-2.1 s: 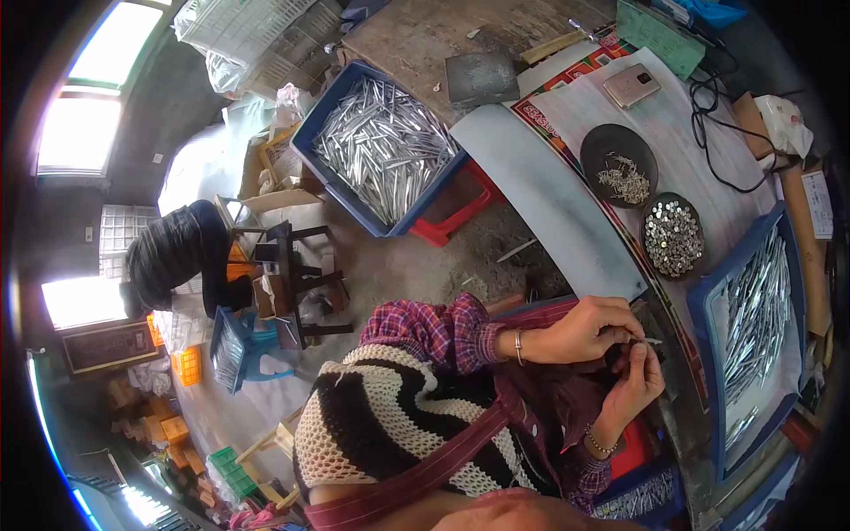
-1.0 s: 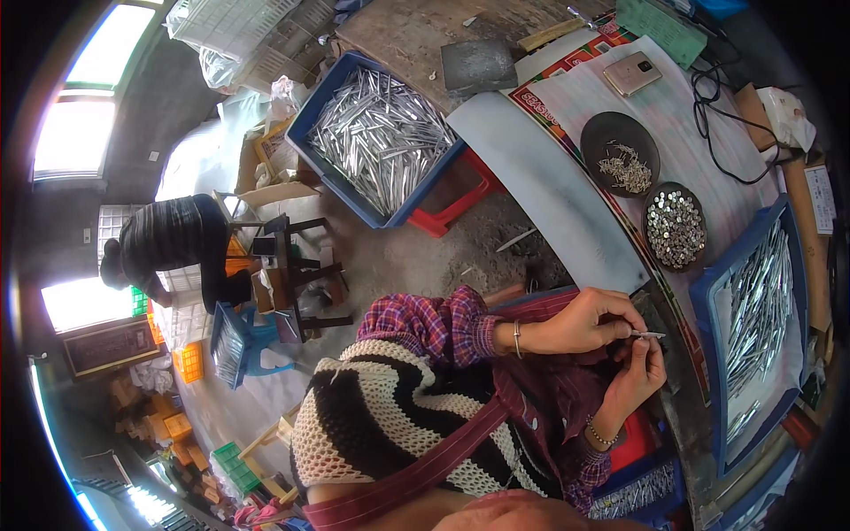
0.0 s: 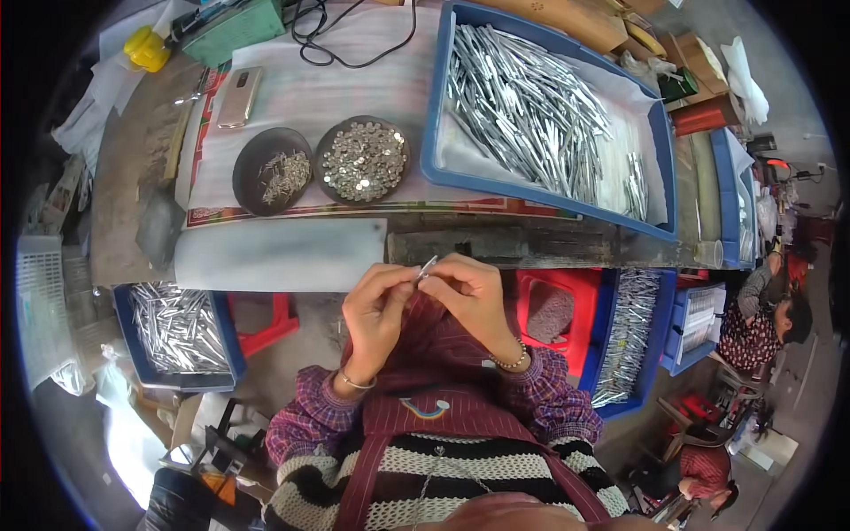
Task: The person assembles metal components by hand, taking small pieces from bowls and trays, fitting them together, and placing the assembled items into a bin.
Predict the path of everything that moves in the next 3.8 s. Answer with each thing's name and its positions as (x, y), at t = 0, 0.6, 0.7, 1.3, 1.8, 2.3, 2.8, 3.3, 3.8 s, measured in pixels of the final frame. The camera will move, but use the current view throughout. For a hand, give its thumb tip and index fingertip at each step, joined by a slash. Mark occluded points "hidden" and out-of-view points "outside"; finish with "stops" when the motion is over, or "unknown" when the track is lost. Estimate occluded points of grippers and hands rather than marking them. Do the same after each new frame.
slim silver metal strip: (424, 271) (387, 263) (385, 262) (390, 260) (390, 258) (396, 260) (245, 264) (368, 235) (436, 276)
left hand: (407, 282)/(412, 273) (375, 276)/(378, 265) (374, 277)/(377, 264) (380, 275)/(381, 263) (378, 273)/(381, 260) (384, 275)/(384, 263) (245, 268)/(249, 259) (351, 243)/(362, 234) (413, 287)/(421, 276)
right hand: (423, 285)/(423, 277) (416, 231)/(411, 204) (408, 216)/(402, 188) (398, 200)/(395, 169) (387, 257)/(398, 214) (404, 265)/(405, 244) (425, 291)/(421, 281) (420, 292)/(412, 280) (437, 278)/(430, 270)

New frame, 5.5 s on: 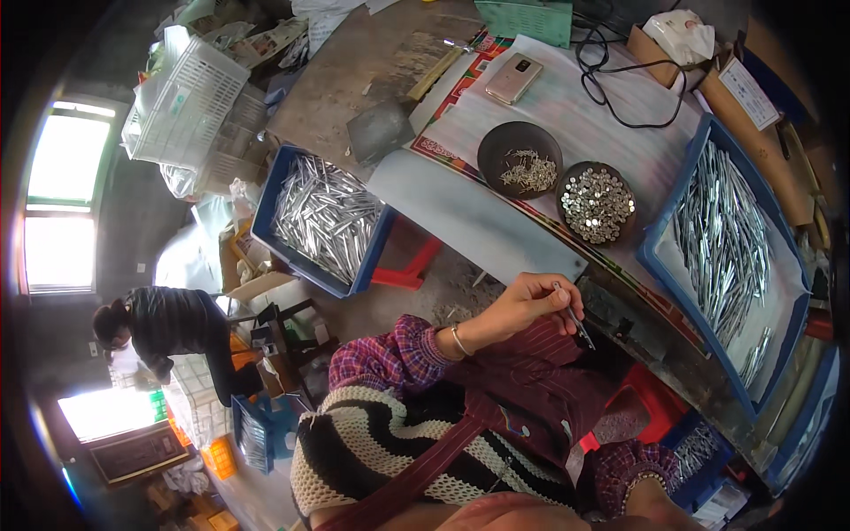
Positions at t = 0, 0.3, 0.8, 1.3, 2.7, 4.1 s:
slim silver metal strip: (574, 317) (578, 317) (584, 315) (590, 314) (617, 336) (600, 342)
left hand: (567, 288)/(577, 305) (396, 138)/(418, 143) (453, 169)/(468, 174) (570, 294)/(580, 304) (596, 343)/(601, 335) (578, 350)/(591, 342)

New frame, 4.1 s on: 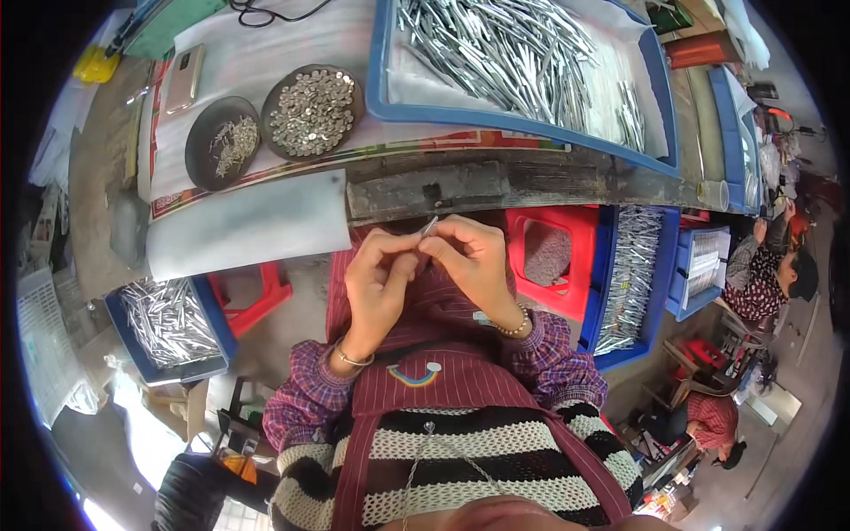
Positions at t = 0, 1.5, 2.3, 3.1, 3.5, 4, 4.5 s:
slim silver metal strip: (426, 231) (627, 320) hidden hidden hidden hidden hidden
left hand: (411, 256)/(416, 240) (425, 247)/(430, 248) (445, 230)/(449, 224) (690, 513)/(660, 529) (726, 526)/outside (537, 397)/(568, 392) (429, 301)/(431, 300)
right hand: (423, 244)/(427, 235) (629, 316)/(628, 311) (641, 292)/(650, 283) (631, 259)/(634, 244) (627, 252)/(627, 235) (605, 176)/(603, 154) (514, 104)/(537, 99)

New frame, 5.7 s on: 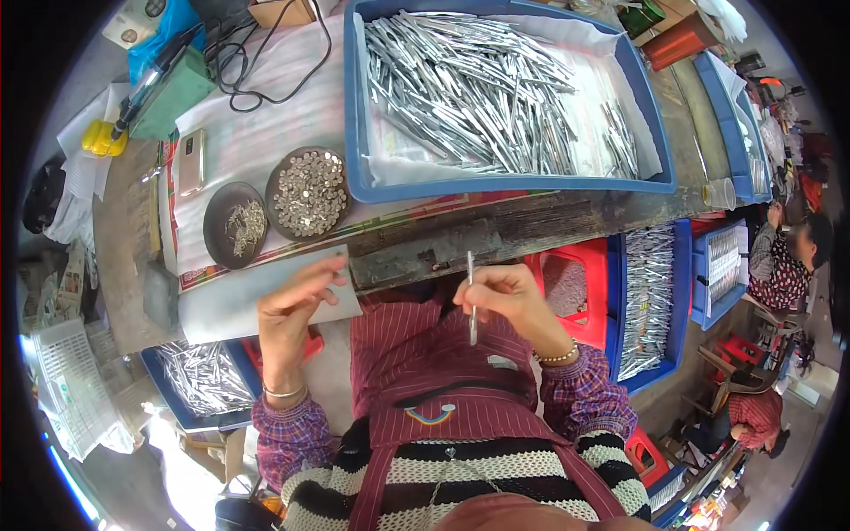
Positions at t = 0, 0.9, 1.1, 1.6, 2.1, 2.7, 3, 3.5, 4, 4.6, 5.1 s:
slim silver metal strip: (471, 297) (433, 316) (422, 326) (439, 334) (435, 332) (435, 330) (438, 328) (443, 326) (445, 323) (447, 320) (452, 301)
tiny metal pin: hidden hidden hidden hidden hidden hidden hidden (249, 232) (301, 221) (288, 221) (363, 272)
left hand: (319, 290)/(330, 271) (226, 241)/(225, 225) (226, 238)/(223, 220) (226, 249)/(225, 235) (259, 215)/(257, 206) (249, 233)/(242, 223) (245, 232)/(241, 227) (246, 236)/(242, 230) (291, 224)/(290, 221) (284, 225)/(281, 219) (359, 276)/(353, 261)
right hand: (469, 290)/(462, 300) (426, 309)/(421, 325) (413, 320)/(409, 334) (436, 325)/(432, 337) (430, 322)/(427, 334) (430, 321)/(425, 331) (433, 321)/(427, 327) (440, 314)/(435, 323) (442, 314)/(435, 321) (446, 311)/(438, 317) (456, 292)/(445, 294)

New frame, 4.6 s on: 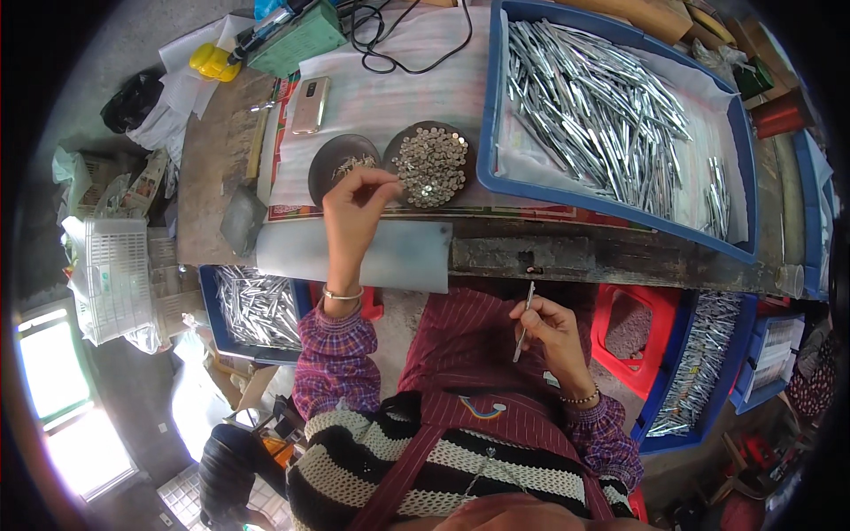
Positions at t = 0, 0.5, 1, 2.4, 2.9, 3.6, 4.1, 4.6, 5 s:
slim silver metal strip: (523, 323) (534, 306) (535, 309) (533, 314) (531, 316) (529, 317) (485, 294) (415, 257) (420, 253)
tiny metal pin: (400, 185) (461, 253) (530, 295) hidden hidden hidden hidden hidden hidden
left hand: (396, 187)/(394, 181) (456, 256)/(455, 240) (522, 294)/(523, 286) (520, 303)/(527, 287) (521, 304)/(526, 293) (519, 303)/(523, 295) (477, 292)/(481, 286) (410, 268)/(409, 252) (412, 264)/(411, 251)
right hand: (526, 314)/(515, 317) (540, 298)/(529, 298) (537, 305)/(532, 294) (533, 308)/(533, 303) (530, 311)/(530, 307) (529, 309)/(526, 308) (532, 302)/(521, 297) (476, 258)/(467, 244) (450, 216)/(437, 203)

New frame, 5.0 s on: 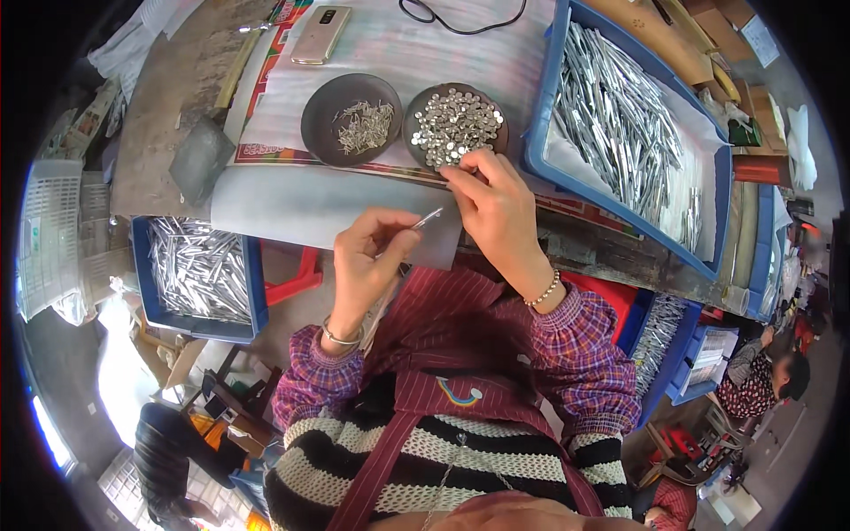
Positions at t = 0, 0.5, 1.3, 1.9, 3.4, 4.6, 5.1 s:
slim silver metal strip: (421, 223) (456, 209) (490, 237) (515, 251) (518, 256) (516, 258) (360, 198)
small round metal disc: (442, 169) (446, 262) (486, 260) (511, 260) (519, 262) hidden hidden
left hand: (411, 234)/(411, 220) (451, 217)/(450, 200) (480, 242)/(486, 228) (497, 262)/(510, 247) (500, 263)/(512, 252) (480, 256)/(489, 248) (344, 203)/(359, 195)
right hand: (460, 188)/(451, 172) (458, 260)/(461, 250) (468, 294)/(466, 282) (518, 262)/(513, 249) (520, 264)/(520, 259) (553, 254)/(548, 251) (547, 261)/(543, 258)

